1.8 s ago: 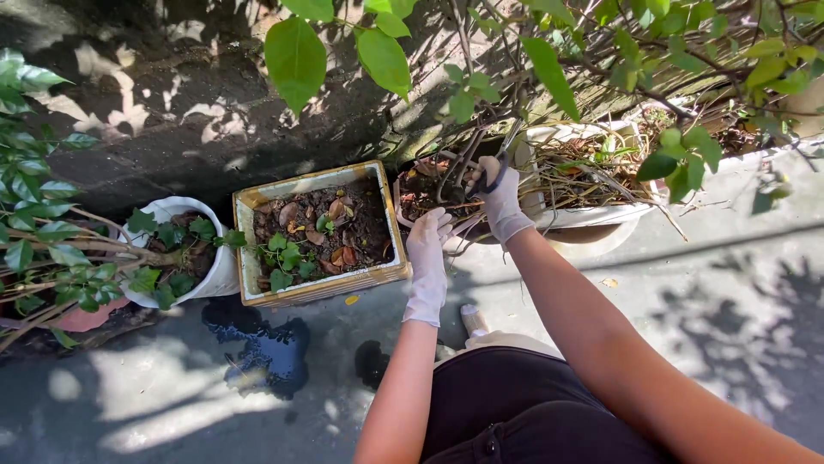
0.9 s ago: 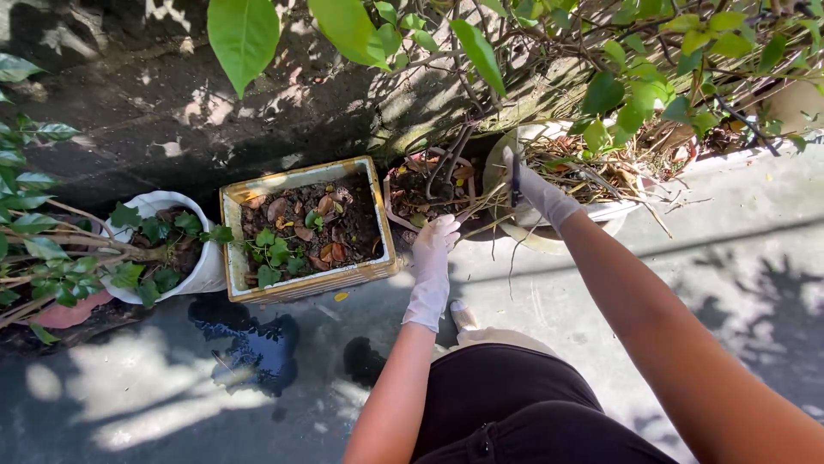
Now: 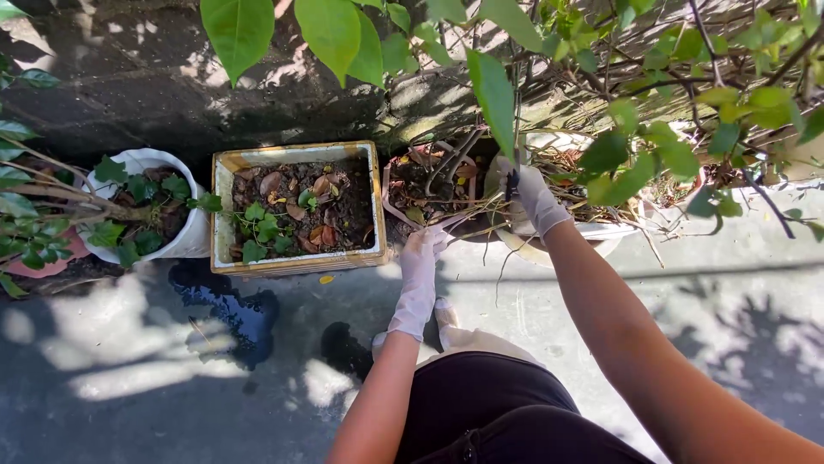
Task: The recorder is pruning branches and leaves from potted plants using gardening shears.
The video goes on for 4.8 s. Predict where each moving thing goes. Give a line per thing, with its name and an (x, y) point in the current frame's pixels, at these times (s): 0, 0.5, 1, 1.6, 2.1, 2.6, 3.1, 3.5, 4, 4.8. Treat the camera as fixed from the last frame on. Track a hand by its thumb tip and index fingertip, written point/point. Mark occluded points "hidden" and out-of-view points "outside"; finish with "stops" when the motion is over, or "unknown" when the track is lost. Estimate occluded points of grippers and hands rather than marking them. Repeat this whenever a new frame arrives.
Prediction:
black-handled gardening shears: (518, 150) (522, 146) (564, 191) (552, 158) (573, 134) (545, 136) (502, 218) (575, 186) (599, 94) (607, 73)
left hand: (429, 231)/(437, 231) (438, 235)/(445, 230) (431, 233)/(438, 230) (436, 227)/(443, 225) (425, 229)/(433, 224) (420, 234)/(427, 234) (425, 230)/(433, 228) (488, 186)/(494, 184) (583, 98)/(568, 82) (666, 67)/(655, 75)
right hand: (504, 157)/(505, 165) (509, 163)/(516, 180) (555, 189)/(564, 206) (565, 142)/(548, 173) (572, 139)/(582, 163) (540, 147)/(559, 156) (504, 226)/(508, 248) (599, 194)/(581, 214) (628, 98)/(610, 103) (578, 104)/(570, 105)

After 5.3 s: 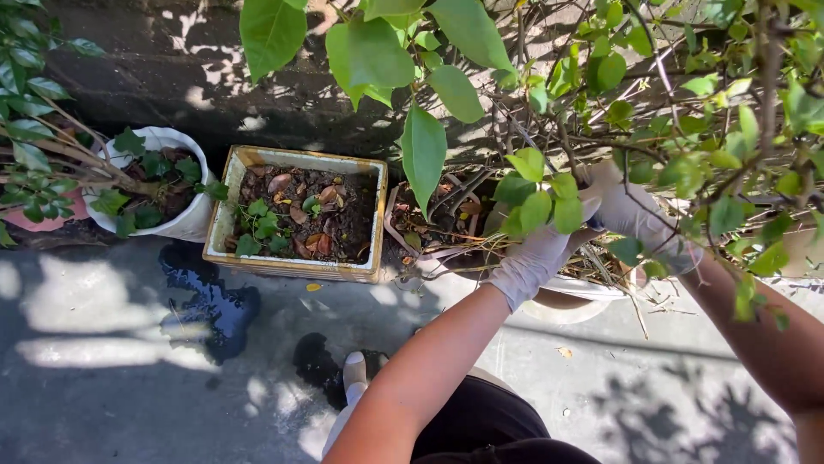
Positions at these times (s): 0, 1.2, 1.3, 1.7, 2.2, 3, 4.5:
black-handled gardening shears: (577, 196) (546, 218) (526, 236) (463, 276) (493, 193) (503, 126) (590, 318)
left hand: (591, 206)/(594, 199) (566, 223)/(535, 223) (519, 226)/(484, 229) (448, 240)/(457, 241) (452, 254)/(456, 248) (407, 253)/(414, 244) (565, 187)/(574, 184)
right hand: (567, 200)/(567, 194) (548, 228)/(546, 235) (527, 244)/(525, 256) (463, 290)/(456, 297) (485, 208)/(472, 219) (501, 108)/(493, 113) (582, 343)/(549, 345)

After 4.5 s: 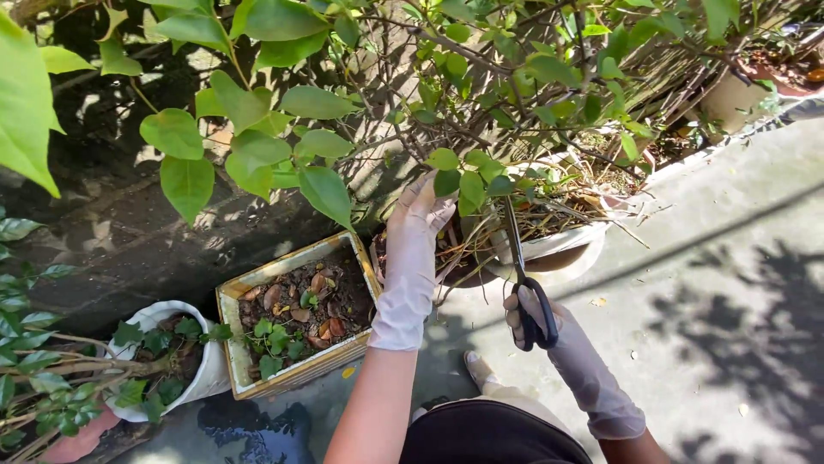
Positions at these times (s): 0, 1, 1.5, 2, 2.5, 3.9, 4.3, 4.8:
black-handled gardening shears: (520, 268) (476, 309) (479, 264) (482, 273) (493, 247) (461, 247) (463, 228) (467, 274)
left hand: (427, 184)/(438, 176) (391, 170)/(388, 160) (409, 122)/(406, 120) (414, 169)/(405, 150) (434, 195)/(424, 179) (408, 162)/(407, 157) (411, 187)/(410, 184) (331, 203)/(300, 202)
right hand: (523, 292)/(506, 309) (481, 349)/(474, 354) (479, 300)/(473, 301) (481, 312)/(476, 314) (491, 291)/(527, 280) (451, 282)/(465, 280) (459, 263)/(462, 259) (468, 312)/(469, 302)

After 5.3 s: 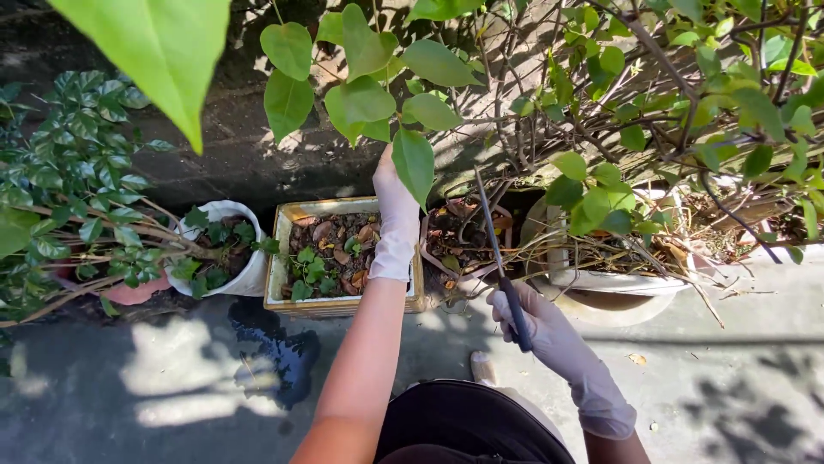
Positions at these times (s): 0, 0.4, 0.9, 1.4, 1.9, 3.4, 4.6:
black-handled gardening shears: (498, 264) (469, 236) (432, 195) (422, 163) (466, 252) (447, 211) (456, 239)
left hand: (398, 147)/(409, 137) (383, 163)/(401, 163) (391, 176)/(440, 175) (450, 182)/(449, 180) (426, 203)/(423, 211) (414, 198)/(437, 201) (419, 191)/(422, 181)
right hand: (497, 297)/(489, 300) (451, 281)/(477, 260) (412, 208)/(425, 203) (432, 191)/(439, 191) (463, 265)/(468, 281) (432, 241)/(450, 234) (445, 258)/(444, 257)

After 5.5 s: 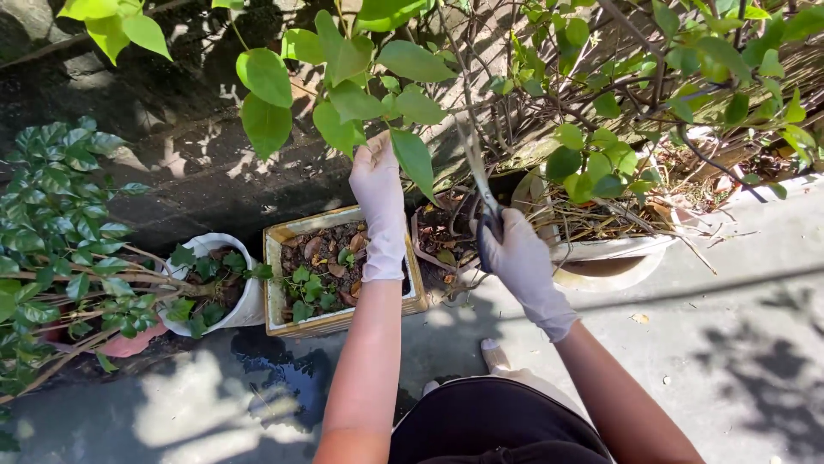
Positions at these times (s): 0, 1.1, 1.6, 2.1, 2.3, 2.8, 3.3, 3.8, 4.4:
black-handled gardening shears: (488, 200) (512, 176) (499, 154) (502, 179) (511, 209) (487, 188) (491, 191) (464, 227) (441, 223)
left hand: (389, 140)/(392, 136) (392, 140)/(390, 140) (386, 149)/(383, 151) (389, 143)/(386, 146) (387, 139)/(384, 142) (388, 136)/(386, 139) (385, 136)/(384, 136) (386, 136)/(382, 129) (390, 143)/(388, 146)
right hand: (475, 224)/(494, 229) (497, 201)/(523, 206) (500, 189)/(520, 167) (503, 195)/(504, 215) (507, 225)/(499, 252) (485, 217)/(492, 223) (491, 212)/(516, 208) (471, 241)/(455, 263) (435, 238)/(428, 252)

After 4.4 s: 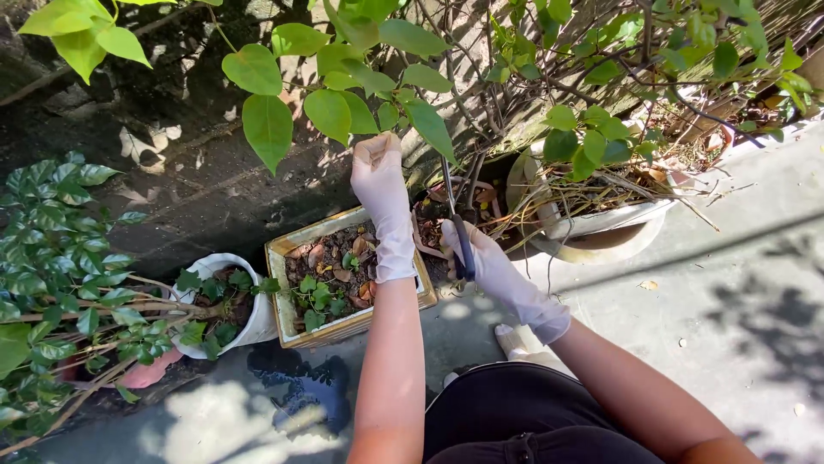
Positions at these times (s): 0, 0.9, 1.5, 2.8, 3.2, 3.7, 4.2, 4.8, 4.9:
black-handled gardening shears: (453, 213) (449, 216) (465, 193) (587, 262) (586, 255) (567, 257) (605, 331) (723, 343) (774, 340)
left hand: (392, 138)/(390, 140) (390, 139)/(389, 142) (394, 138)/(393, 142) (539, 109)/(527, 102) (514, 138)/(510, 140) (471, 153)/(466, 159) (584, 250)/(601, 239) (731, 285)/(721, 254) (758, 266)/(750, 240)
right hand: (448, 228)/(443, 243) (449, 228)/(438, 253) (489, 200)/(490, 234) (586, 292)/(577, 303) (582, 296)/(566, 287) (566, 293)/(561, 299) (588, 368)/(585, 376) (708, 389)/(717, 397) (755, 389)/(756, 394)

